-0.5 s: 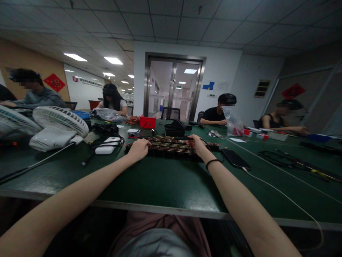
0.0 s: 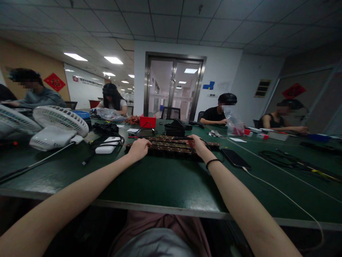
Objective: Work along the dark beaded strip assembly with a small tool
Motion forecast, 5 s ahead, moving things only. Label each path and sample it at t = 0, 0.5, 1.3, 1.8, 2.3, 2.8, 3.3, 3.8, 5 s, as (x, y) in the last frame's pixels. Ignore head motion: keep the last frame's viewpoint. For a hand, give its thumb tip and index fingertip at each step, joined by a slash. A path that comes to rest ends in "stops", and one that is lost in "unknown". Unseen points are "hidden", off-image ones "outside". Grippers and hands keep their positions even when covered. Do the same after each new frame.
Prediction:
right hand: (188, 137)/(188, 137) (188, 137)/(188, 137) (187, 137)/(188, 137) (187, 137)/(188, 138) (188, 137)/(188, 137) (187, 137)/(188, 138) (187, 137)/(188, 138) (187, 137)/(188, 137) (181, 138)/(186, 140)

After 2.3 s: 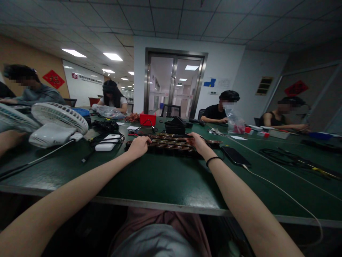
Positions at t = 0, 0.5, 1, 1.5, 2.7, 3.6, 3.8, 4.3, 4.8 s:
left hand: (145, 143)/(150, 143) (145, 143)/(150, 144) (144, 143)/(150, 144) (145, 143)/(150, 144) (146, 142)/(150, 142) (153, 149)/(151, 142) stops
right hand: (188, 135)/(188, 135) (187, 135)/(189, 135) (187, 135)/(188, 135) (188, 135)/(188, 135) (181, 136)/(186, 138) stops

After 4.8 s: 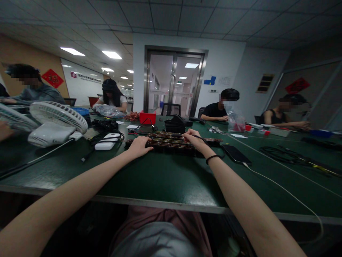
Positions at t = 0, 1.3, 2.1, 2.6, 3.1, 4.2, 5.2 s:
right hand: (181, 135)/(187, 137) (189, 131)/(195, 134) (187, 133)/(192, 135) (187, 133)/(191, 136) (187, 134)/(191, 135) (185, 136)/(188, 138) (185, 136)/(188, 140)

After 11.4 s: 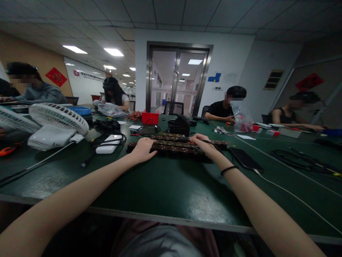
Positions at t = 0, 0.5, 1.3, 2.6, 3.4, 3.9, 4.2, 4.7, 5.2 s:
small thin black tool: (192, 139) (192, 139) (193, 139) (192, 140) (192, 139) (196, 139) (200, 138) (199, 138) (196, 140)
left hand: (155, 151)/(156, 143) (156, 151)/(156, 144) (156, 151)/(156, 144) (156, 152)/(155, 145) (156, 152)/(155, 145) (156, 152)/(156, 145) (156, 153)/(156, 145) (157, 151)/(157, 140) (155, 144)/(154, 138)
right hand: (188, 138)/(192, 142) (188, 138)/(192, 142) (189, 138)/(193, 142) (187, 139)/(190, 141) (188, 139)/(191, 142) (193, 136)/(195, 139) (197, 135)/(199, 139) (194, 135)/(199, 140) (193, 138)/(195, 141)

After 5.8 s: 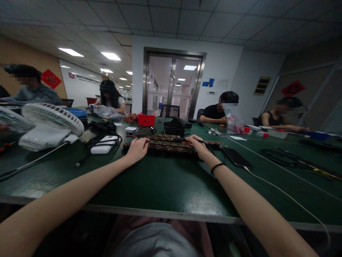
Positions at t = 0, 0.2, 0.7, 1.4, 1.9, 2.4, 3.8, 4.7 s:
left hand: (146, 143)/(150, 142) (147, 145)/(150, 143) (143, 144)/(148, 141) (153, 149)/(149, 144) stops

